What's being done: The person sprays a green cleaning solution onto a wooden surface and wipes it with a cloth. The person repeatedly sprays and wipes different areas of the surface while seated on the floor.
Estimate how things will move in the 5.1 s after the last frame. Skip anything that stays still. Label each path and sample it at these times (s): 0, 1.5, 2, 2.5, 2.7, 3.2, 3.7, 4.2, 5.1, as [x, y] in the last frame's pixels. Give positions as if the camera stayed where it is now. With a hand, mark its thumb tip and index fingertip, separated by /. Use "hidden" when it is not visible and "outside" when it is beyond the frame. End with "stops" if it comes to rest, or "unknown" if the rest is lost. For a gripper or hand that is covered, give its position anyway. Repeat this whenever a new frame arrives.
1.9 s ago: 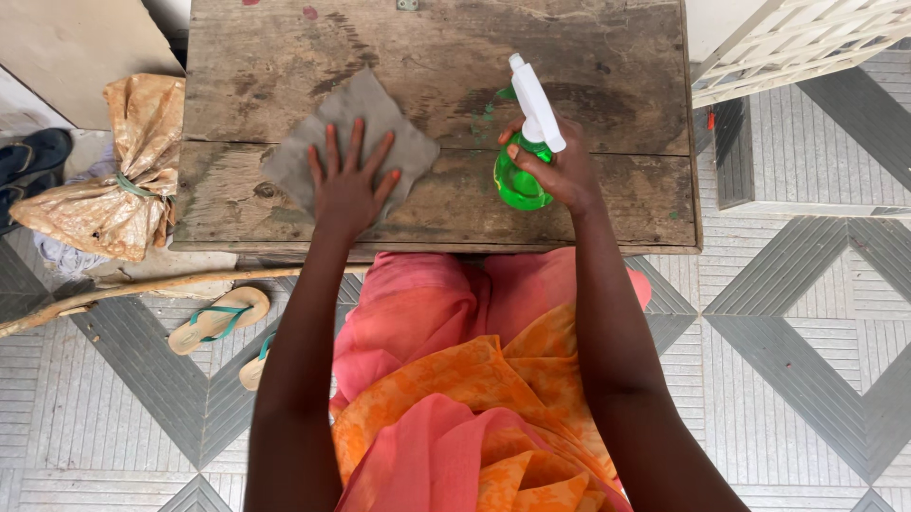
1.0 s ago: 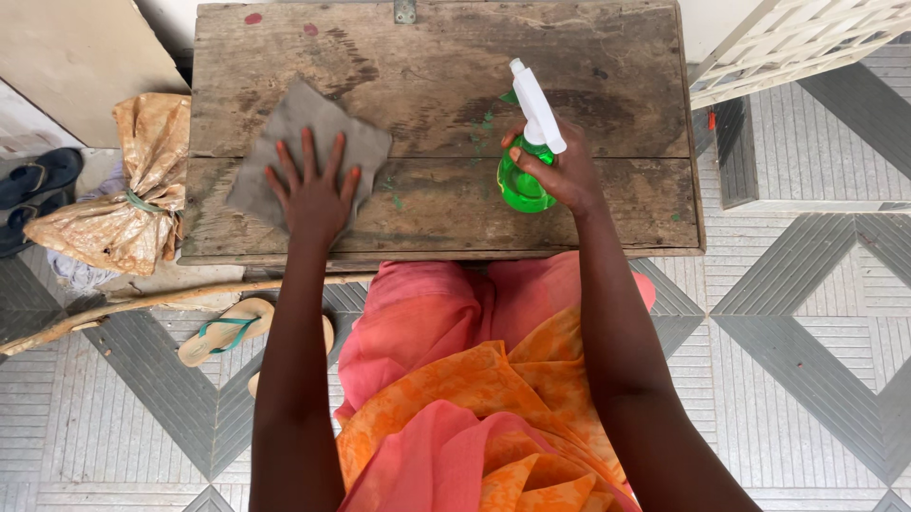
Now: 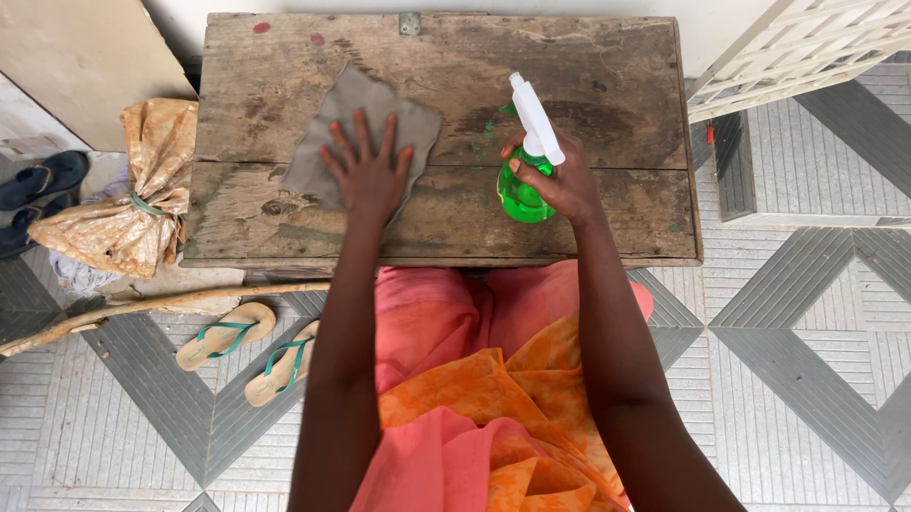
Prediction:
grey cleaning cloth: [363, 144] [416, 220] [363, 117] [364, 206] [294, 169] [468, 166] [315, 145] [447, 205] [454, 191]
green spray bottle with white nozzle: [530, 164] [531, 167] [528, 162] [529, 166] [525, 166] [538, 163] [528, 164] [572, 146] [563, 149]
left hand: [410, 147]/[389, 113] [458, 250]/[457, 208] [413, 124]/[388, 87] [409, 230]/[403, 188] [344, 171]/[321, 137] [513, 205]/[521, 161] [363, 149]/[341, 114] [486, 241]/[490, 199] [495, 224]/[497, 183]
right hand: [511, 164]/[512, 147] [515, 167]/[514, 150] [511, 165]/[511, 147] [510, 167]/[511, 148] [507, 170]/[506, 152] [517, 164]/[519, 141] [508, 166]/[506, 143] [555, 142]/[560, 126] [550, 146]/[549, 128]

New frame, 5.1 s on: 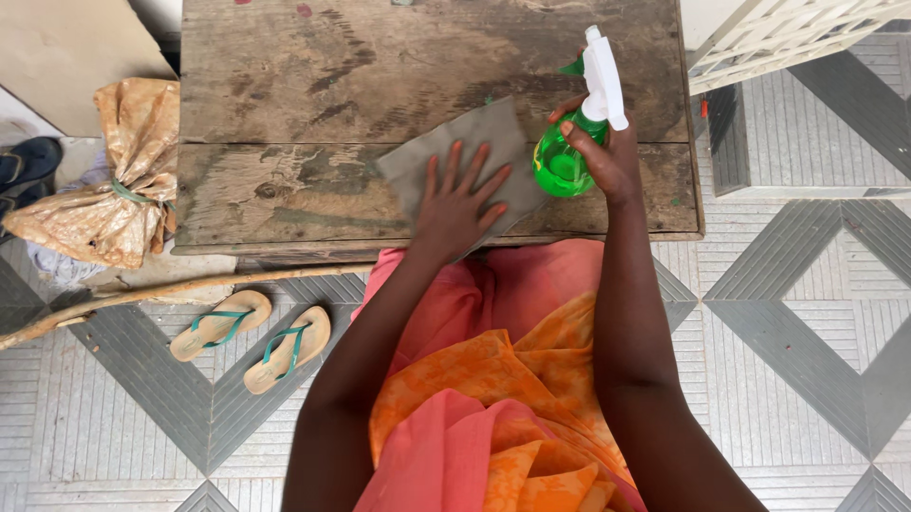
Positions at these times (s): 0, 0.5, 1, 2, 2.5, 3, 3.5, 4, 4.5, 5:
grey cleaning cloth: [461, 175] [276, 140] [454, 197] [463, 185] [419, 63] [464, 145] [420, 53] [376, 182] [293, 115] [271, 93]
green spray bottle with white nozzle: [578, 132] [554, 143] [561, 140] [563, 144] [554, 148] [554, 150] [546, 150] [513, 157] [470, 170] [469, 168]
left hand: [502, 208]/[505, 167] [328, 137]/[300, 103] [495, 229]/[496, 185] [510, 214]/[514, 175] [468, 76]/[451, 34] [502, 185]/[513, 141] [465, 70]/[453, 26] [423, 213]/[419, 168] [347, 118]/[314, 79] [320, 94]/[292, 55]
right hand: [564, 128]/[564, 110] [537, 144]/[534, 90] [548, 137]/[550, 86] [550, 142]/[551, 93] [538, 152]/[536, 103] [537, 151]/[534, 123] [527, 154]/[523, 114] [496, 164]/[486, 117] [455, 177]/[440, 147] [456, 179]/[441, 147]

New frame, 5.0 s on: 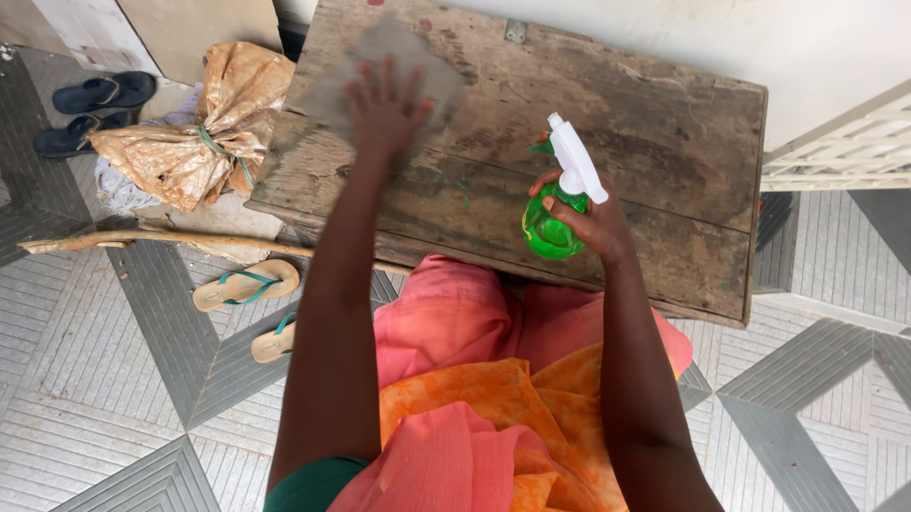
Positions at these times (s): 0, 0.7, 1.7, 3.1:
grey cleaning cloth: [387, 90] [511, 65] [461, 165] [387, 111]
left hand: [430, 101]/[415, 62] [551, 77]/[548, 35] [508, 194]/[499, 145] [433, 127]/[419, 86]
right hand: [547, 204]/[541, 172] [545, 188]/[547, 145] [552, 205]/[553, 154] [552, 190]/[555, 149]

